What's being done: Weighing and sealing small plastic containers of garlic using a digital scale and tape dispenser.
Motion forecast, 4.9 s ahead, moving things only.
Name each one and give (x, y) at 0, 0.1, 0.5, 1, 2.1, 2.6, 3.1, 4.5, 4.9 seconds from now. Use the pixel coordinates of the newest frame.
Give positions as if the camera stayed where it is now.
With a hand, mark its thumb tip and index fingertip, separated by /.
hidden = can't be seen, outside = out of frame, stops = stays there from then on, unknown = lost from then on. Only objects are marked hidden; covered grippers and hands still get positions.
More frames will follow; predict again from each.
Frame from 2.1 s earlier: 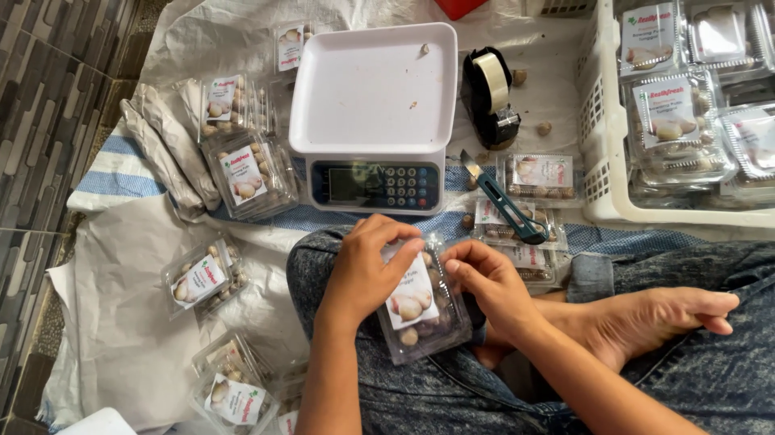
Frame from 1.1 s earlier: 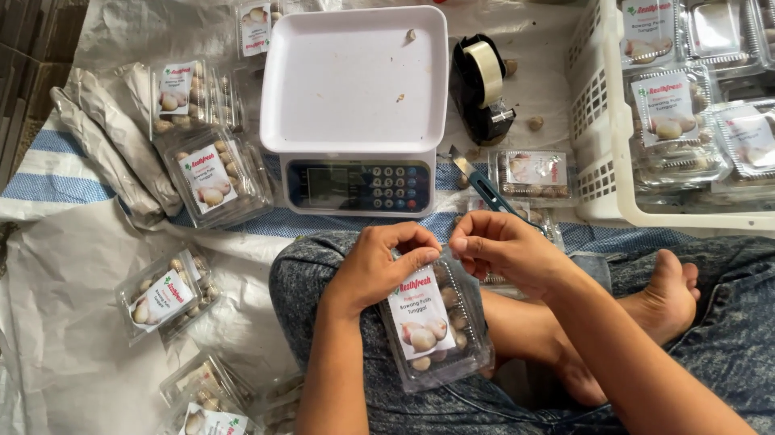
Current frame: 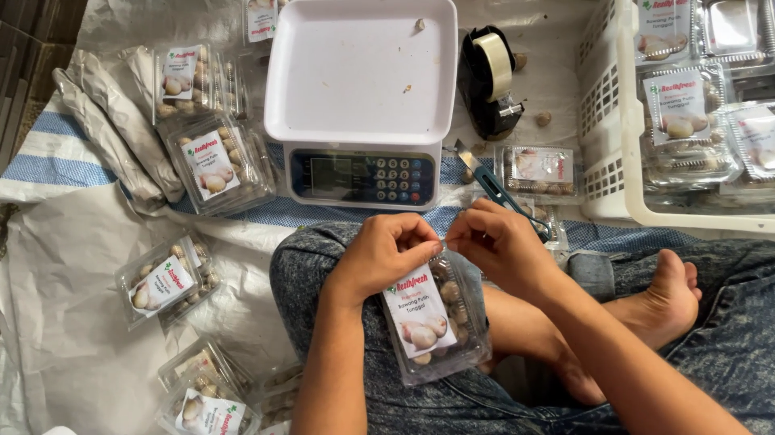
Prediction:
left hand: (436, 254)/(437, 250) (434, 251)/(436, 251) (430, 251)/(429, 254) (433, 254)/(432, 256) (431, 253)/(427, 256) (431, 254)/(428, 256) (434, 250)/(425, 256) (439, 240)/(436, 244) (439, 237)/(436, 245)
right hand: (452, 243)/(450, 240) (455, 243)/(449, 246) (460, 252)/(452, 259) (447, 243)/(450, 246) (443, 247)/(450, 247) (443, 249)/(450, 248) (447, 275)/(451, 275) (468, 249)/(465, 248) (479, 273)/(477, 283)

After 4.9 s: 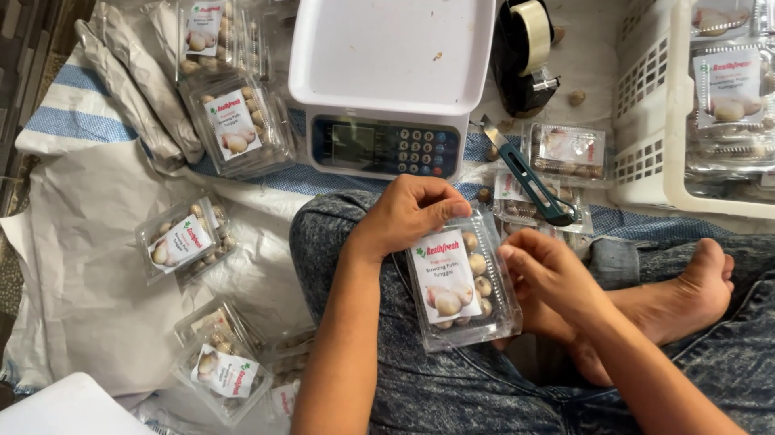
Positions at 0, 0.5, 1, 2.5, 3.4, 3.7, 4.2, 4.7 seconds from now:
clear plastic garlic container: (463, 280) (460, 283) (454, 274) (465, 277) (424, 223) (400, 93) (383, 60) (383, 60)
printed garlic label card: (446, 277) (447, 285) (446, 273) (459, 269) (418, 211) (393, 70) (375, 31) (375, 31)
left hand: (468, 208)/(464, 217) (479, 247)/(473, 220) (468, 231)/(466, 202) (486, 277)/(489, 230) (366, 251)/(354, 201) (301, 79)/(300, 55) (289, 49)/(236, 60) (550, 146)/(558, 131)
right hand: (504, 250)/(500, 260) (516, 240)/(498, 246) (522, 245)/(517, 252) (516, 310)/(521, 322) (468, 234)/(460, 223) (438, 107)/(436, 99) (413, 59)/(424, 58) (575, 135)/(569, 107)

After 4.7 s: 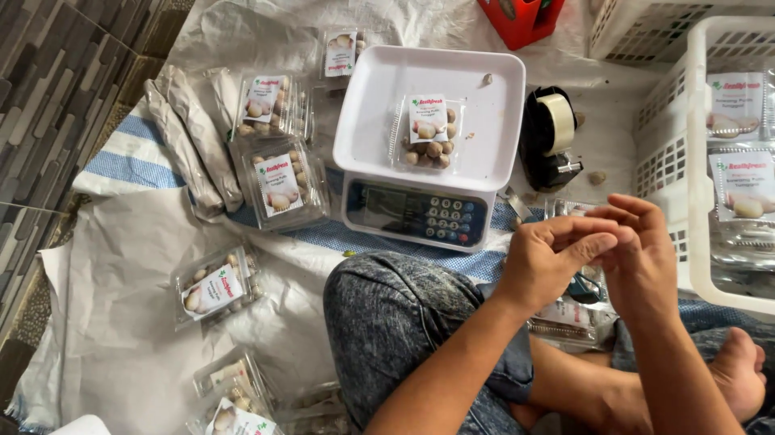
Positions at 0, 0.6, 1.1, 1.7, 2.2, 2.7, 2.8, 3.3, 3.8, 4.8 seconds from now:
round tan garlic bulb: (516, 224) (516, 224) (516, 224) (516, 224) (516, 224) (516, 217) (516, 216) (516, 207) (515, 217) hidden
left hand: (611, 243)/(617, 229) (542, 282)/(534, 284) (479, 189)/(496, 194) (417, 179)/(429, 170) (455, 172)/(435, 115) (361, 145)/(335, 137) (359, 138)/(346, 140) (395, 124)/(393, 128) (399, 125)/(396, 123) (414, 133)/(409, 131)
right hand: (628, 231)/(616, 200) (651, 212)/(633, 215) (607, 170)/(614, 173) (495, 161)/(486, 156) (483, 156)/(474, 167) (533, 222)/(530, 221) (533, 220)/(529, 220) (526, 191)/(499, 206) (511, 238)/(515, 209) (510, 227)/(522, 211)

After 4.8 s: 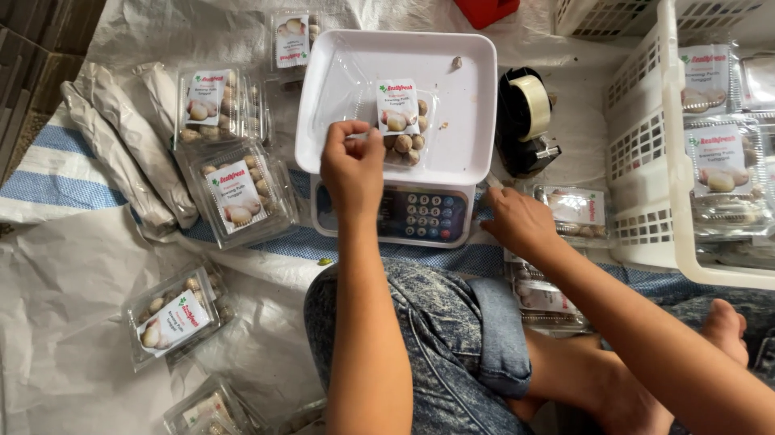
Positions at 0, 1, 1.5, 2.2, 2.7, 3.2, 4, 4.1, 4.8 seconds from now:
clear plastic garlic container: (400, 124) (400, 124) (400, 124) (400, 124) (400, 124) (400, 124) (400, 124) (400, 124) (400, 106)
printed garlic label card: (397, 106) (315, 76) (324, 75) (321, 75) (319, 75) (317, 76) (278, 73) (232, 74) (445, 68)
left hand: (377, 135)/(370, 133) (310, 83)/(325, 98) (328, 80)/(323, 86) (330, 78)/(323, 83) (327, 79)/(321, 83) (327, 79)/(319, 83) (291, 89)/(286, 80) (251, 91)/(242, 80) (411, 117)/(376, 73)
right hand: (484, 223)/(495, 206) (438, 118)/(434, 109) (410, 124)/(389, 102) (407, 113)/(394, 107) (399, 119)/(394, 106) (397, 112)/(399, 94) (451, 148)/(442, 148) (453, 150)/(442, 153) (475, 62)/(471, 57)

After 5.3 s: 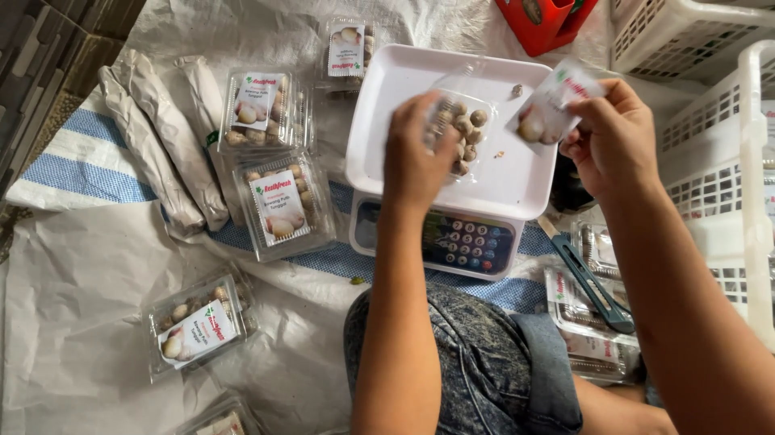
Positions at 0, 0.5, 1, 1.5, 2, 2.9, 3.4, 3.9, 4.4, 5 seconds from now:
printed garlic label card: (555, 106) (513, 94) (523, 199) (523, 199) (523, 199) (523, 199) (523, 199) (523, 210) (531, 179) (542, 133)
left hand: (451, 130)/(441, 93) (477, 142)/(472, 111) (440, 111)/(432, 90) (445, 114)/(437, 89) (457, 124)/(458, 101) (430, 101)/(431, 89) (336, 82)/(305, 51) (476, 185)/(434, 70) (464, 174)/(459, 83) (456, 132)/(452, 63)
right hand: (579, 108)/(584, 93) (537, 87)/(527, 65) (471, 108)/(472, 96) (467, 117)/(483, 115) (486, 101)/(501, 101) (470, 122)/(472, 113) (487, 120)/(483, 112) (518, 201)/(532, 197) (536, 157)/(537, 159) (561, 116)/(572, 115)

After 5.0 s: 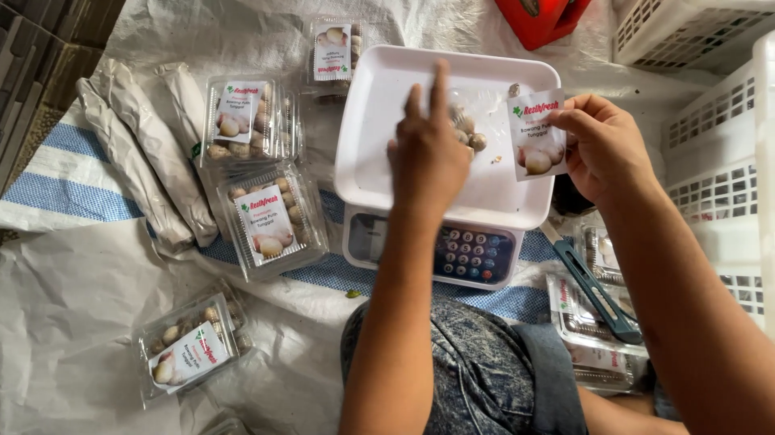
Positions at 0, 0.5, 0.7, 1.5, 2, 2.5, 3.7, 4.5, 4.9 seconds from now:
clear plastic garlic container: (458, 135) (444, 144) (439, 143) (439, 143) (439, 143) (439, 143) (452, 138) (463, 140) (463, 140)
printed garlic label card: (538, 134) (501, 125) (506, 125) (447, 133) (443, 132) (441, 130) (455, 128) (460, 135) (460, 135)
left hand: (446, 135)/(439, 63) (442, 125)/(443, 107) (469, 151)/(475, 127) (410, 146)/(406, 128) (420, 180)/(424, 165) (412, 155)/(410, 148) (453, 158)/(439, 109) (393, 175)/(390, 174) (485, 323)/(468, 328)
right hand: (558, 114)/(569, 113) (521, 107)/(534, 110) (519, 109)/(532, 110) (483, 145)/(484, 130) (459, 157)/(452, 147) (459, 159)/(442, 139) (538, 307)/(524, 296) (581, 360)/(570, 332) (596, 371)/(570, 362)

